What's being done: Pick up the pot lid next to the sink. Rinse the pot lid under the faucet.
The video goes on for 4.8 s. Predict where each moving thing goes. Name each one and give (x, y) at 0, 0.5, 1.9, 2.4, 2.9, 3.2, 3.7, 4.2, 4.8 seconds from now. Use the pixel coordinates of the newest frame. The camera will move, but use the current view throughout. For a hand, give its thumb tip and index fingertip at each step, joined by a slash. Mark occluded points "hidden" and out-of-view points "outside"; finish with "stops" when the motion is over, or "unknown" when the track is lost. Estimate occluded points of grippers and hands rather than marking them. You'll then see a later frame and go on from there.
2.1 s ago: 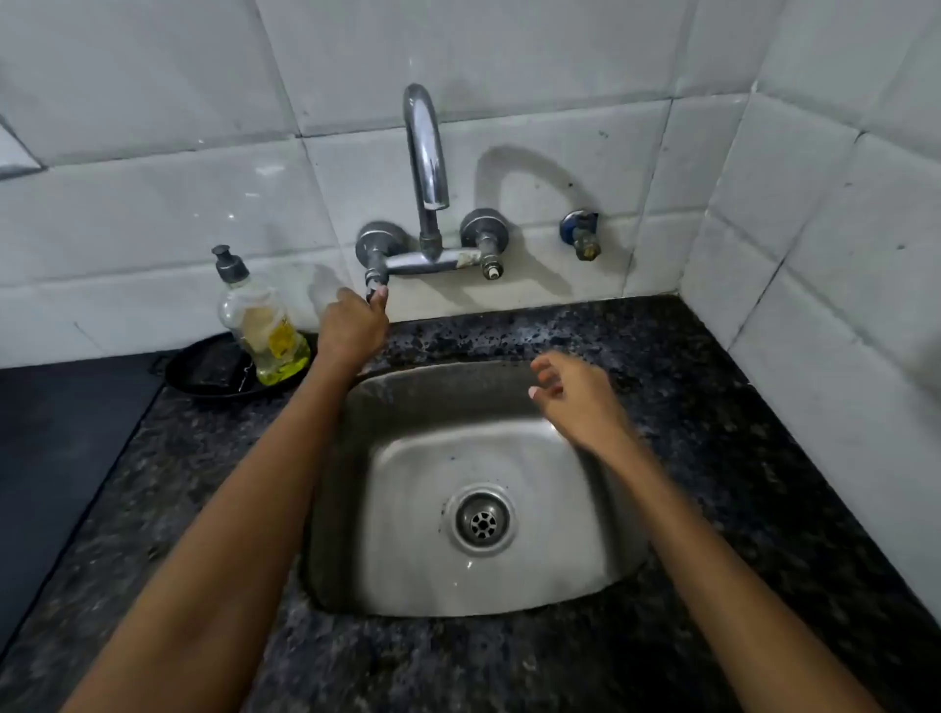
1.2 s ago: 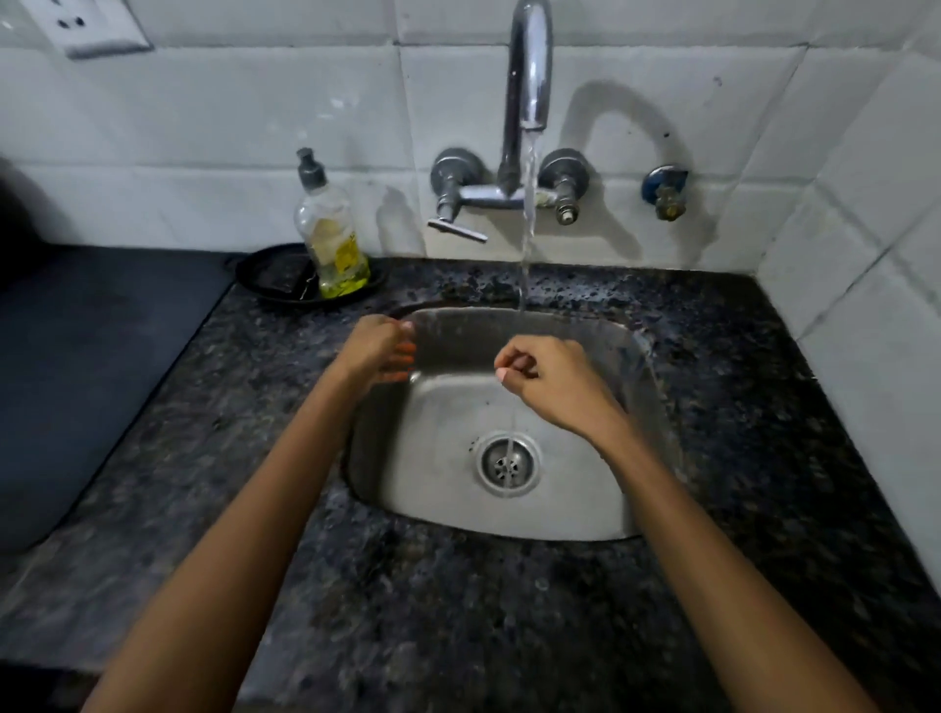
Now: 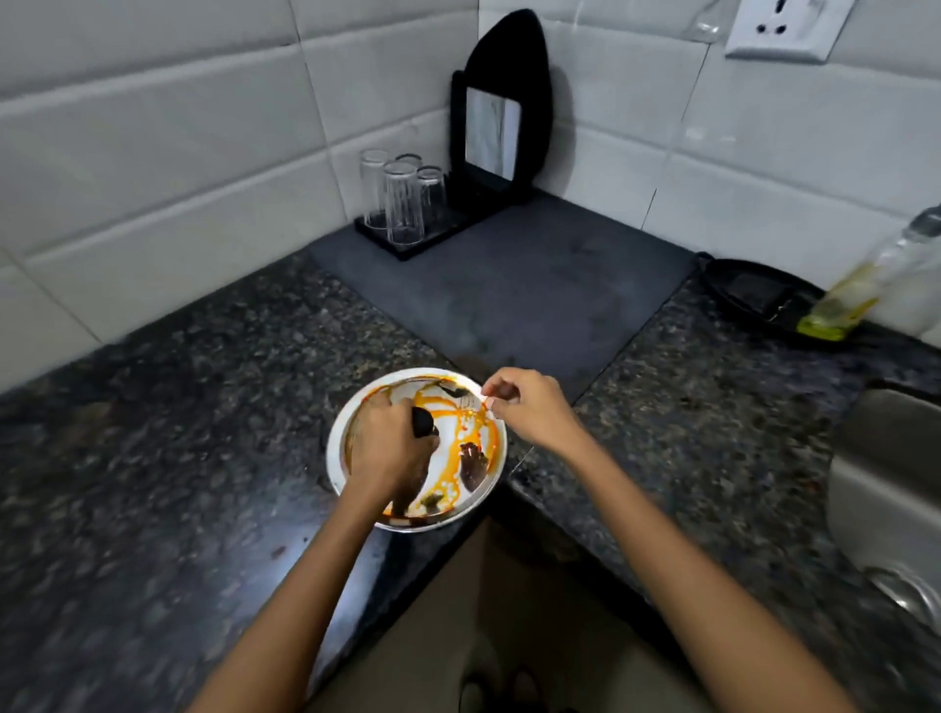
steel pot lid with black knob: (418, 448) (601, 392) outside outside outside outside outside outside outside
left hand: (439, 437)/(412, 418) (595, 360)/(566, 356) outside (938, 479)/outside outside outside outside (921, 483)/outside (894, 475)/(927, 475)
right hand: (492, 401)/(483, 394) (672, 386)/(668, 373) outside outside outside outside outside outside outside

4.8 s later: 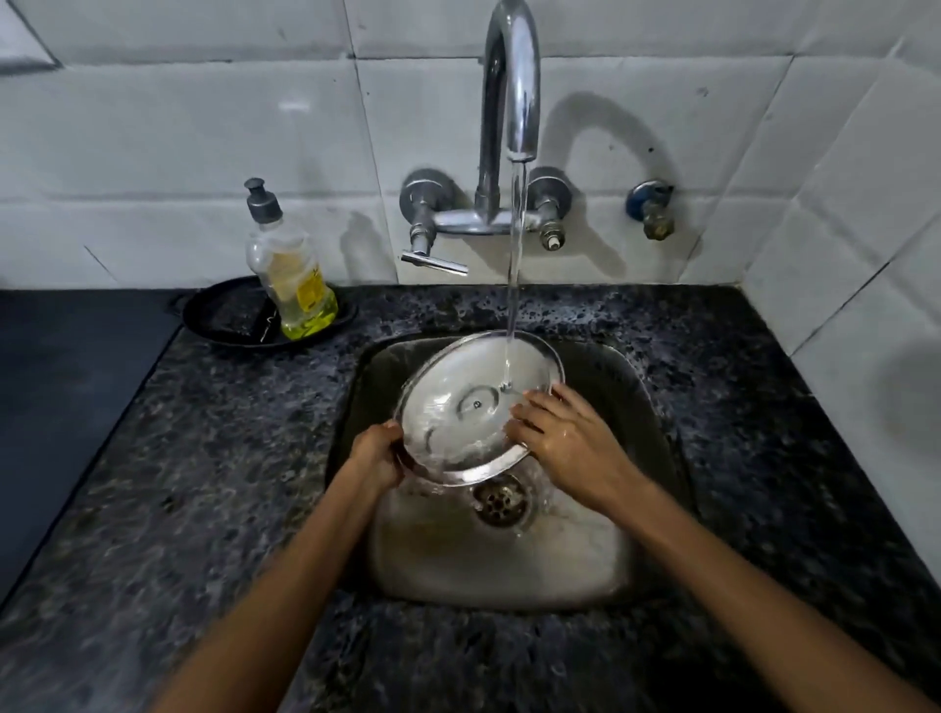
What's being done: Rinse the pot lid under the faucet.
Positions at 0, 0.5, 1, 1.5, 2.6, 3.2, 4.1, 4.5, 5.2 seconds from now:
steel pot lid with black knob: (478, 406) (500, 403) (494, 388) (490, 385) (513, 394) (491, 412) (503, 389) (491, 382) (512, 417)
left hand: (401, 434)/(408, 426) (477, 320)/(468, 345) (448, 329)/(457, 336) (443, 338)/(454, 332) (440, 335)/(473, 337) (438, 346)/(455, 354) (427, 396)/(438, 379) (427, 430)/(433, 417) (431, 421)/(451, 408)
right hand: (532, 443)/(514, 437) (496, 317)/(525, 330) (509, 303)/(545, 324) (531, 299)/(559, 334) (460, 296)/(476, 277) (433, 328)/(452, 322) (487, 390)/(519, 337) (509, 430)/(503, 404) (469, 439)/(475, 393)

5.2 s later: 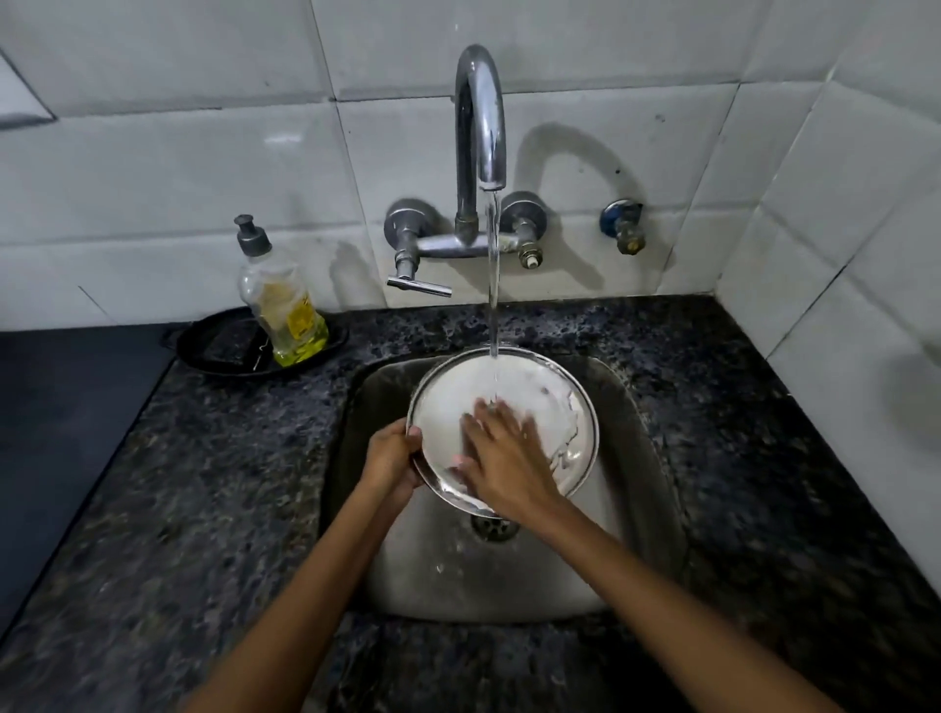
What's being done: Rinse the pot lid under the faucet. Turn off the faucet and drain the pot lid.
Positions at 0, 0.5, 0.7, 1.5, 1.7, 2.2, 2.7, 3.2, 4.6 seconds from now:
steel pot lid with black knob: (501, 431) (466, 410) (473, 404) (483, 422) (511, 412) (474, 393) (537, 382) (510, 376) (495, 177)
left hand: (422, 439)/(441, 425) (399, 448)/(402, 437) (403, 443)/(412, 432) (469, 378)/(471, 367) (509, 367)/(496, 356) (431, 258)/(389, 281) (406, 303)/(392, 269) (480, 321)/(482, 302) (401, 45)/(384, 49)
right hand: (460, 454)/(464, 410) (461, 471)/(470, 431) (486, 462)/(489, 451) (526, 330)/(534, 304) (542, 367)/(546, 367) (488, 352)/(494, 356) (562, 330)/(564, 334) (529, 296)/(519, 272) (648, 126)/(651, 87)

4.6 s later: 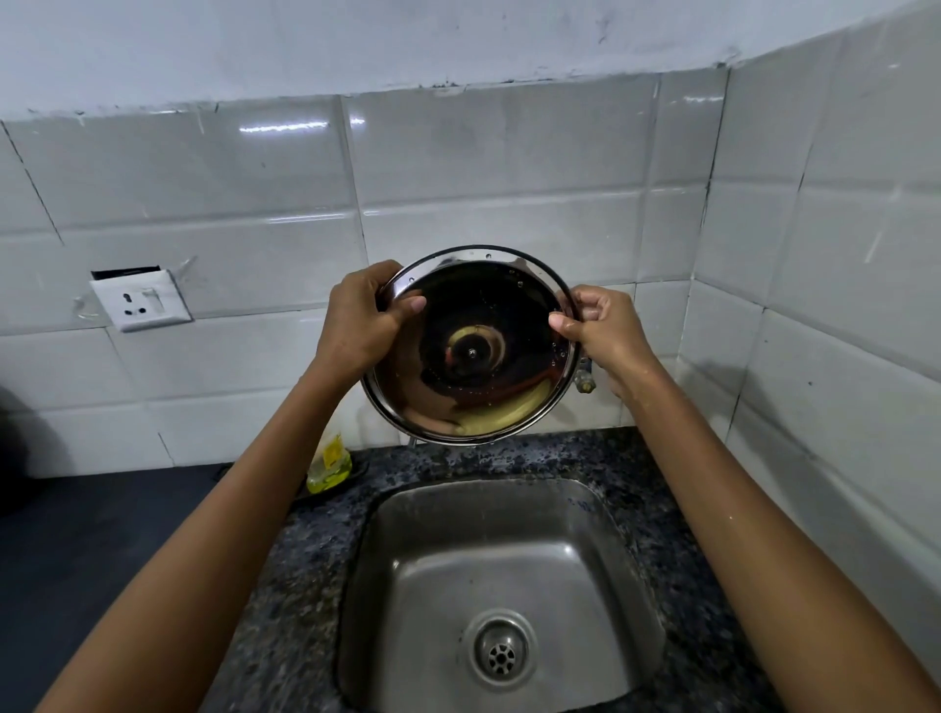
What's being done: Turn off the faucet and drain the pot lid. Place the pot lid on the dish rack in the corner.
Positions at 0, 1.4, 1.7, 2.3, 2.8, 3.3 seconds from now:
steel pot lid with black knob: (470, 345) (433, 524) (238, 543) outside outside outside
left hand: (424, 293)/(416, 296) (361, 504)/(365, 498) (167, 597)/(175, 589) outside outside outside
right hand: (549, 319)/(545, 303) (489, 497)/(490, 439) (270, 619)/(289, 488) outside outside outside

